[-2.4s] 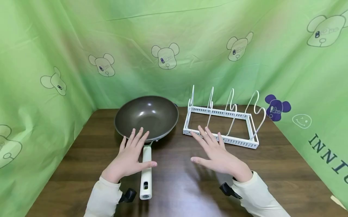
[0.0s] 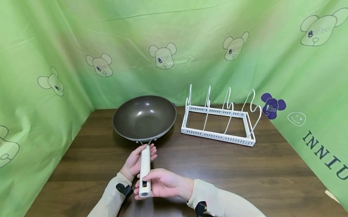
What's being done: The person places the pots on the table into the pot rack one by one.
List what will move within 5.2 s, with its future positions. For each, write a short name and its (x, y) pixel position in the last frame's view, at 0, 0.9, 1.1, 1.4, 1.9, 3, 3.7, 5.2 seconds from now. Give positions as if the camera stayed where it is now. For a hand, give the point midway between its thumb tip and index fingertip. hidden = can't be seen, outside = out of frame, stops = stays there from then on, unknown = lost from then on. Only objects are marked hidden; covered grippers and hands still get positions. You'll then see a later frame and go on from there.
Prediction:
white wok with dark interior: (145, 118) (145, 119) (144, 120) (143, 119) (140, 116) (140, 104) (138, 96) (137, 79)
left hand: (160, 144) (157, 146) (157, 147) (156, 148) (156, 147) (161, 135) (164, 133) (173, 130)
right hand: (150, 179) (149, 179) (150, 180) (149, 181) (150, 182) (163, 168) (168, 164) (178, 159)

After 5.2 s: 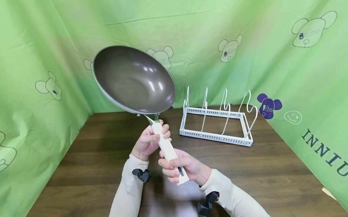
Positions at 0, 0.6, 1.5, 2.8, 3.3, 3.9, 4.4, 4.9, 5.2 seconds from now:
white wok with dark interior: (134, 82) (140, 77) (151, 70) (169, 72) (177, 72) (184, 73) (188, 75) (189, 75) (192, 76)
left hand: (171, 131) (178, 130) (189, 134) (202, 141) (208, 142) (214, 143) (218, 140) stops
right hand: (176, 160) (185, 160) (196, 166) (209, 173) (214, 173) (219, 172) (228, 173) stops

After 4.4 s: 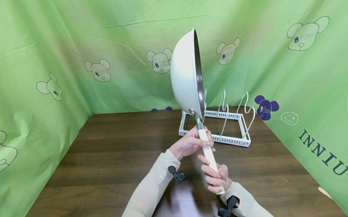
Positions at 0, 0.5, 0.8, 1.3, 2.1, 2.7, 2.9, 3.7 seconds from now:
white wok with dark interior: (188, 76) (189, 76) (192, 77) (200, 82) (202, 89) (202, 93) (202, 95) (200, 98)

